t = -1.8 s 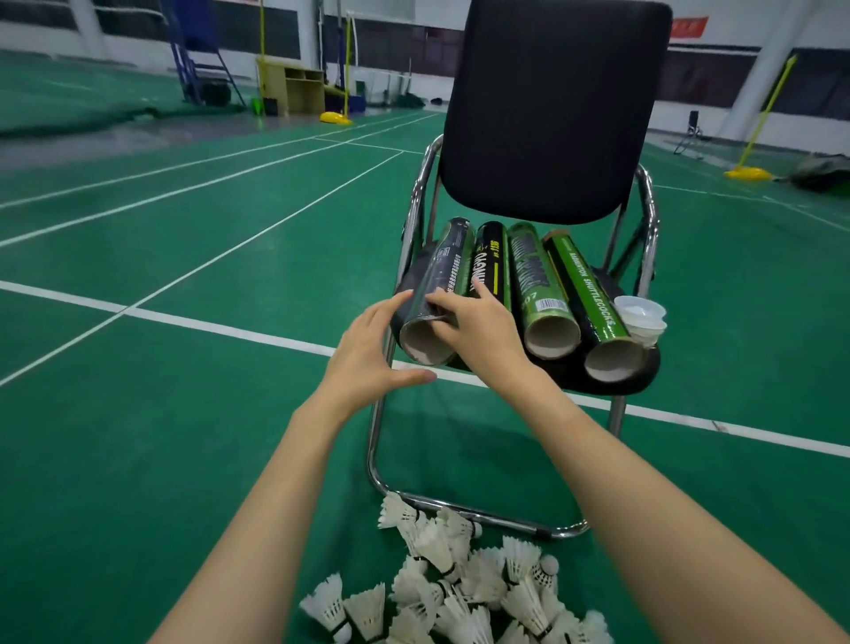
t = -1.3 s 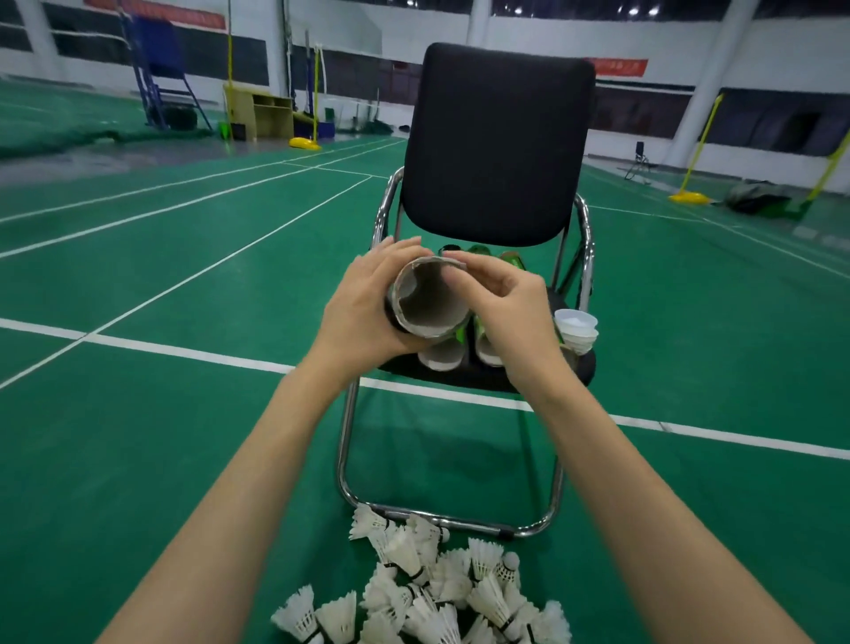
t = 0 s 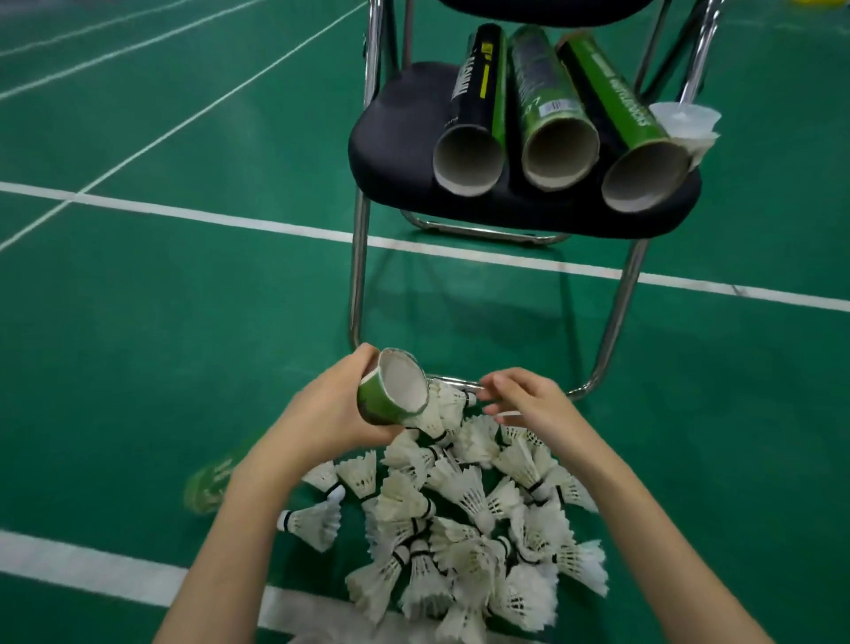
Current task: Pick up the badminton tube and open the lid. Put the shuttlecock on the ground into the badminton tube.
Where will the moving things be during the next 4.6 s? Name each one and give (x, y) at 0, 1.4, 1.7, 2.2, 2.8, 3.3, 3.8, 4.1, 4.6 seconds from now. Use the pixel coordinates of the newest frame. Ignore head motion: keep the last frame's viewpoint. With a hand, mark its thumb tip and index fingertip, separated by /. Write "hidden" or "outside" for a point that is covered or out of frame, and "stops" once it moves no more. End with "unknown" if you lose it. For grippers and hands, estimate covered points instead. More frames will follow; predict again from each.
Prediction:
green and grey shuttlecock tube: (303, 438) (274, 482) (288, 496) (291, 509) (294, 527) (294, 531) (296, 531) (302, 531) (315, 534)
white feather shuttlecock: (465, 491) (465, 491) (473, 518) (444, 508) (436, 518) (434, 529) (436, 527) (445, 527) hidden
left hand: (410, 432)/(392, 372) (398, 495)/(379, 425) (418, 517)/(397, 439) (426, 544)/(410, 465) (431, 557)/(414, 480) (431, 567)/(414, 487) (436, 568)/(421, 482) (394, 573)/(399, 480) (404, 574)/(410, 483)
right hand: (494, 376)/(479, 382) (472, 497)/(471, 482) (477, 500)/(484, 499) (465, 494)/(471, 480) (430, 533)/(433, 509) (433, 547)/(432, 520) (427, 548)/(430, 523) (436, 539)/(437, 513) (442, 544)/(430, 523)

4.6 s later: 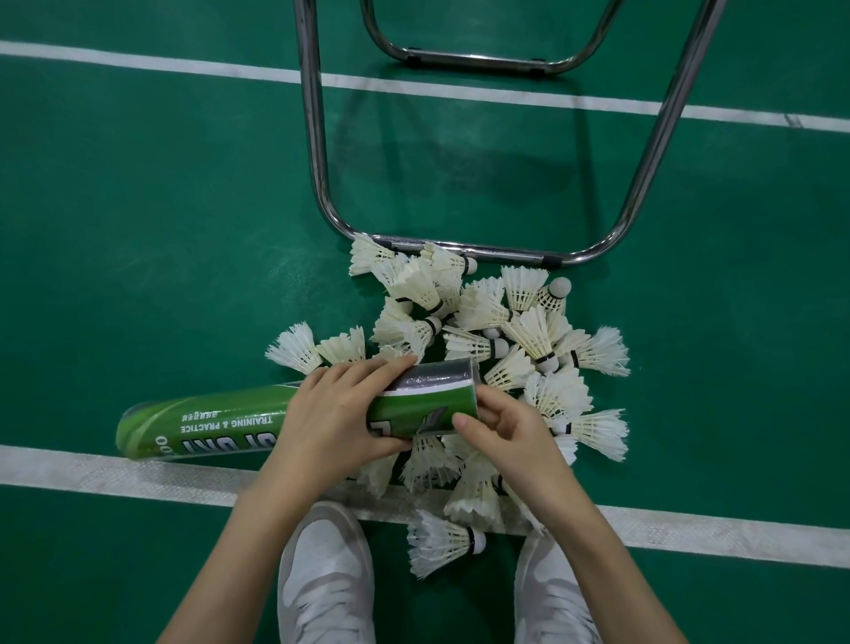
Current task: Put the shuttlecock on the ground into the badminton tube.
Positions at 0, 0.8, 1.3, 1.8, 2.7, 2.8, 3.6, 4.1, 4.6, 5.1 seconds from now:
green and grey shuttlecock tube: (297, 414) (296, 417) (278, 427) (274, 431) (287, 435) (286, 435) (290, 439) stops
white feather shuttlecock: (558, 394) (558, 394) (558, 394) (562, 394) (483, 404) (482, 407) hidden hidden hidden hidden
left hand: (408, 448)/(408, 353) (406, 455)/(407, 361) (396, 453)/(391, 366) (393, 458)/(389, 371) (402, 462)/(397, 373) (403, 461)/(398, 372) (406, 471)/(403, 379) (412, 473)/(413, 380) (408, 462)/(404, 370) (408, 476)/(408, 381)
right hand: (451, 414)/(435, 392) (453, 414)/(448, 384) (527, 412)/(531, 393) (532, 415)/(534, 413) (459, 414)/(463, 396) (453, 431)/(456, 397) (452, 442)/(448, 412) (456, 443)/(446, 415) (578, 396)/(577, 380) (560, 395)/(568, 377)

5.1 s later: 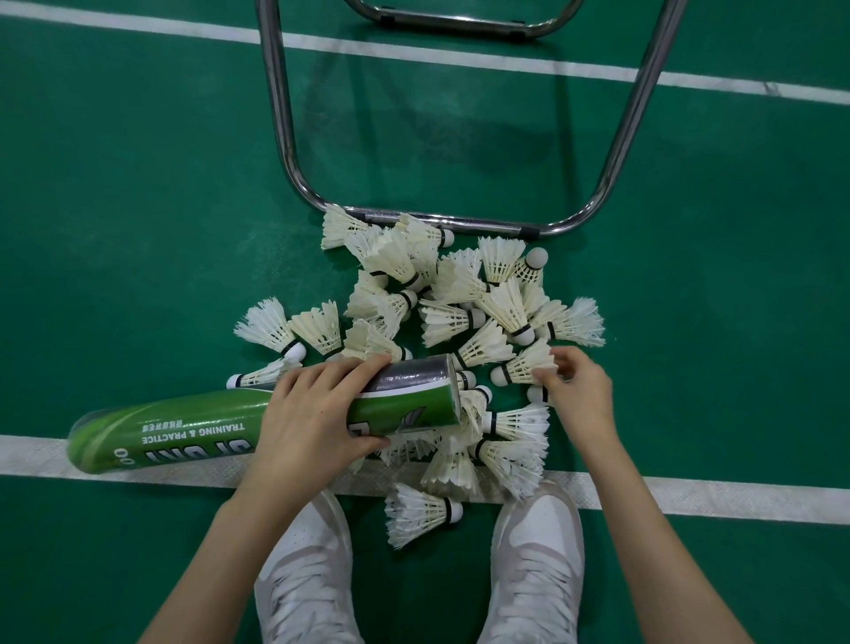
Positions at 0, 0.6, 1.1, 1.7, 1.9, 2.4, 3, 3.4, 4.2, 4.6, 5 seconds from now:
white feather shuttlecock: (527, 364) (490, 356) (489, 356) (445, 368) (445, 369) hidden hidden hidden hidden hidden hidden
white feather shuttlecock: (483, 347) (483, 347) (483, 347) (483, 347) (483, 347) (483, 347) (483, 347) (479, 352) (493, 364) (455, 370) (449, 371)
left hand: (384, 450)/(381, 355) (384, 435)/(375, 348) (382, 428)/(370, 341) (381, 438)/(375, 350) (380, 441)/(375, 352) (379, 444)/(376, 354) (385, 429)/(377, 341) (385, 439)/(379, 347) (392, 441)/(381, 358) stops
right hand: (537, 367)/(545, 349) (503, 362)/(511, 355) (498, 365)/(508, 366) (421, 402)/(434, 380) (423, 401)/(430, 379) (423, 406)/(417, 385) (493, 356)/(489, 343) (488, 364)/(499, 338) (522, 358)/(526, 355) (453, 394)/(457, 384) (427, 403)/(448, 383)

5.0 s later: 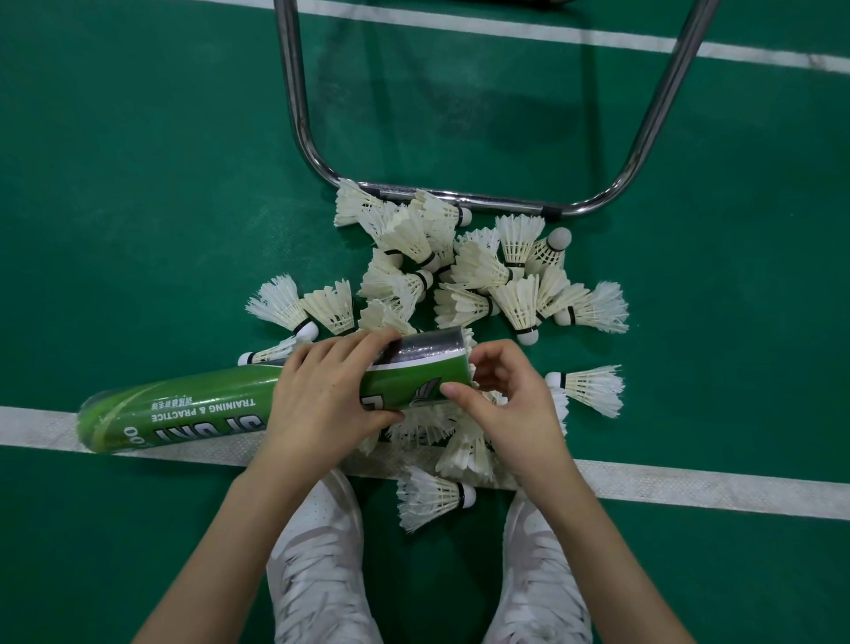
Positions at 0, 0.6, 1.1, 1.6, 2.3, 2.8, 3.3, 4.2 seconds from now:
green and grey shuttlecock tube: (274, 394) (273, 398) (273, 395) (275, 393) (275, 393) (273, 388) (280, 393) (290, 397)
white feather shuttlecock: (518, 305) (518, 305) (518, 305) (519, 305) (521, 329) (511, 338) (475, 351) hidden
right hand: (440, 385)/(462, 365) (441, 388)/(438, 369) (453, 384)/(450, 361) (521, 311)/(518, 270) (523, 325)/(530, 322) (529, 335)/(540, 336) (442, 379)/(469, 356) (438, 394)/(465, 364)

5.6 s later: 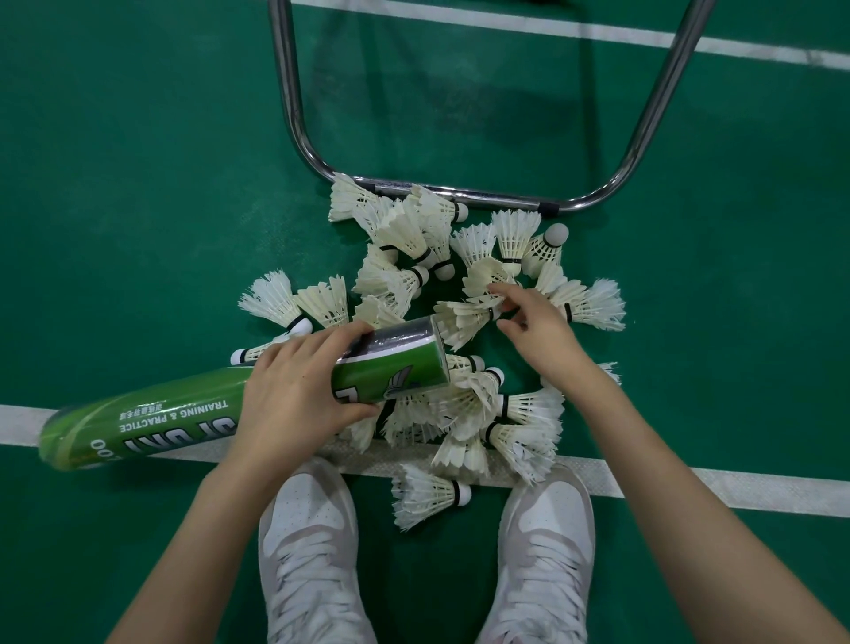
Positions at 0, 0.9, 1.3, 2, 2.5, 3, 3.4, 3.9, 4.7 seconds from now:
green and grey shuttlecock tube: (246, 400) (252, 401) (261, 400) (266, 401) (268, 404) (272, 405) (267, 398) stops
white feather shuttlecock: (487, 281) (476, 329) (469, 341) (462, 358) hidden hidden hidden hidden hidden
white feather shuttlecock: (554, 284) (554, 284) (554, 284) (554, 284) (554, 284) (554, 284) (554, 284) (552, 294) (533, 303)
left hand: (381, 411)/(366, 326) (388, 415)/(374, 331) (395, 413)/(381, 328) (396, 426)/(384, 336) (398, 432)/(391, 341) (400, 434)/(393, 343) (399, 419)/(386, 331) stops
right hand: (500, 320)/(488, 285) (489, 333)/(503, 339) (474, 343)/(482, 345) (424, 392)/(443, 379) (428, 401)/(437, 385) (431, 403)/(427, 369) (493, 342)/(487, 328) (558, 307)/(578, 272) (547, 311)/(553, 307)

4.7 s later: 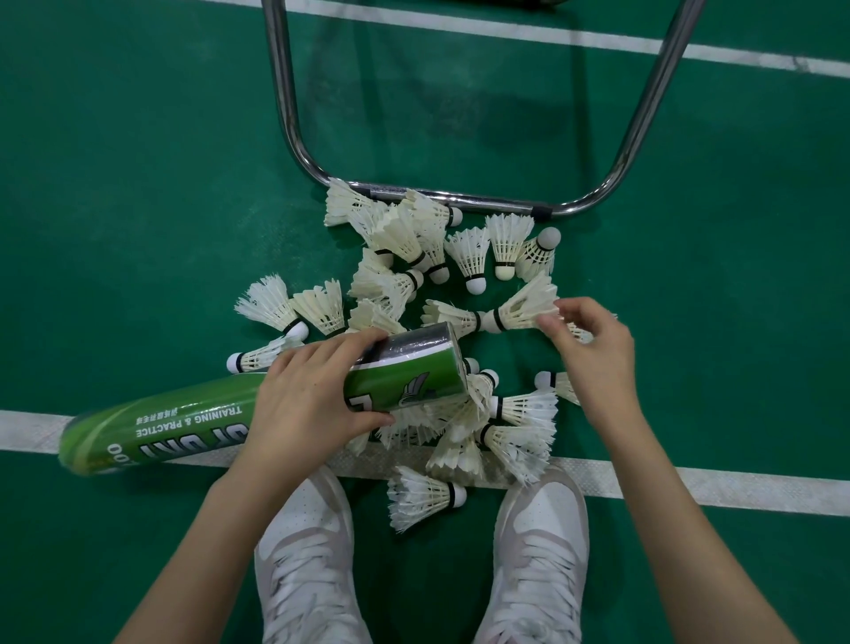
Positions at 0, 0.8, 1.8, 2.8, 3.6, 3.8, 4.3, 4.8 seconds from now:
white feather shuttlecock: (522, 307) (466, 359) hidden hidden hidden hidden hidden hidden
white feather shuttlecock: (579, 331) (579, 331) (579, 331) (579, 331) (579, 331) (585, 337) (577, 332) (511, 351)
left hand: (395, 423)/(381, 335) (394, 425)/(381, 338) (395, 438)/(389, 348) (396, 441)/(388, 351) (395, 436)/(386, 348) stops
right hand: (539, 314)/(544, 310) (467, 376)/(467, 363) (426, 407)/(436, 382) (428, 411)/(425, 396) (586, 351)/(590, 336) (590, 347)/(611, 335) (589, 337)/(593, 333) (525, 361)/(528, 355)

